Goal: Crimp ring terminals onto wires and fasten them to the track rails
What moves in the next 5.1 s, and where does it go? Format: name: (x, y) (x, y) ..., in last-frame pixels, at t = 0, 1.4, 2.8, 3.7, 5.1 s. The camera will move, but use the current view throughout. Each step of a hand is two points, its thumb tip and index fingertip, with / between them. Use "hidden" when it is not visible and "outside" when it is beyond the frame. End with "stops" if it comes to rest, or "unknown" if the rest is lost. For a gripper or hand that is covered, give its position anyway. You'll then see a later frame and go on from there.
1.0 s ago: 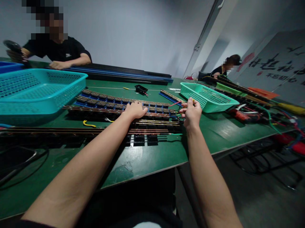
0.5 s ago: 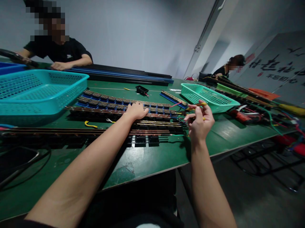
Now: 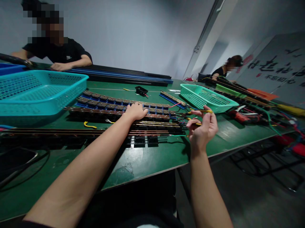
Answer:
yellow-handled pliers: (195, 117) (180, 124) (194, 104) (179, 113) (205, 120)
right hand: (209, 113)/(204, 108) (174, 123)/(173, 119) (202, 98)/(198, 96) (170, 110)/(169, 110) (210, 118)/(217, 109)

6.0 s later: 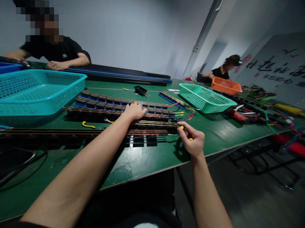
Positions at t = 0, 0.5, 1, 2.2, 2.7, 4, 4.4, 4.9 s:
yellow-handled pliers: (185, 131) (180, 133) (194, 129) (192, 143) (177, 155) (205, 97) (183, 100) (181, 101)
right hand: (180, 130)/(179, 124) (172, 134)/(171, 128) (207, 124)/(201, 120) (203, 144)/(196, 134) (171, 161)/(168, 150) (208, 95)/(214, 83) (183, 95)/(187, 92) (180, 97)/(182, 96)

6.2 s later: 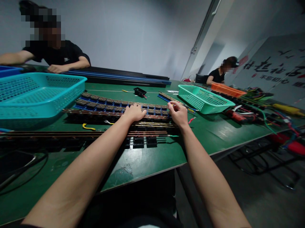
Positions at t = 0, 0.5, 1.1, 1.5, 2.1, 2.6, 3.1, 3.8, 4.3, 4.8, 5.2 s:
yellow-handled pliers: (174, 107) (182, 102) (191, 105) (191, 105) (180, 110) (177, 111) (187, 106) (184, 119) (173, 127) (179, 123) (191, 118)
right hand: (169, 104)/(168, 106) (184, 97)/(183, 96) (196, 101)/(195, 96) (195, 101)/(195, 96) (174, 107)/(174, 106) (170, 109)/(170, 108) (190, 101)/(189, 100) (183, 116)/(183, 111) (167, 127)/(164, 122) (171, 122)/(172, 118) (195, 112)/(194, 112)

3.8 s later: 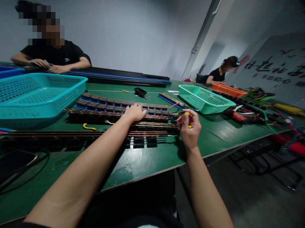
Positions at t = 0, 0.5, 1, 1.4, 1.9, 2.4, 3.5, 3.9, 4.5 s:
yellow-handled pliers: (185, 119) (173, 127) (179, 123) (192, 118) (203, 127) (205, 133) (184, 135) (198, 130) (199, 135)
right hand: (183, 116)/(183, 111) (167, 127)/(164, 123) (172, 122)/(172, 118) (196, 112)/(195, 113) (214, 125)/(212, 119) (227, 136)/(219, 128) (177, 136)/(177, 130) (204, 127)/(201, 126) (200, 135)/(208, 128)

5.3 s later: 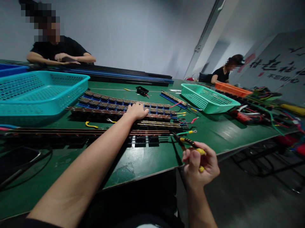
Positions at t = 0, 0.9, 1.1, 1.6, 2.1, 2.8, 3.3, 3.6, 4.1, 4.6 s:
yellow-handled pliers: (192, 149) (192, 145) (206, 148) (186, 96) (184, 100) (176, 106) (181, 104) (182, 102) (193, 103) (191, 105)
right hand: (192, 151)/(195, 145) (202, 149)/(208, 140) (208, 150)/(226, 138) (185, 94)/(190, 86) (179, 99)/(186, 92) (168, 106)/(169, 106) (182, 98)/(179, 100) (182, 99)/(183, 97) (194, 101)/(200, 92) (192, 101)/(193, 97)

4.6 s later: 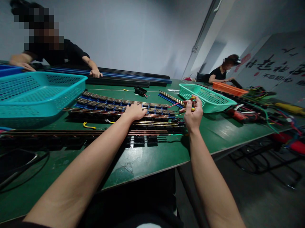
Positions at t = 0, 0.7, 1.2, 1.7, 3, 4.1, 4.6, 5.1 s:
yellow-handled pliers: (189, 104) (178, 111) (179, 111) (188, 107) (184, 122) (177, 126) (180, 123) (186, 121)
right hand: (189, 101)/(191, 96) (172, 109)/(170, 109) (172, 108)/(172, 107) (188, 104)/(189, 100) (177, 120)/(179, 117) (170, 125)/(169, 122) (175, 122)/(175, 117) (184, 118)/(184, 114)

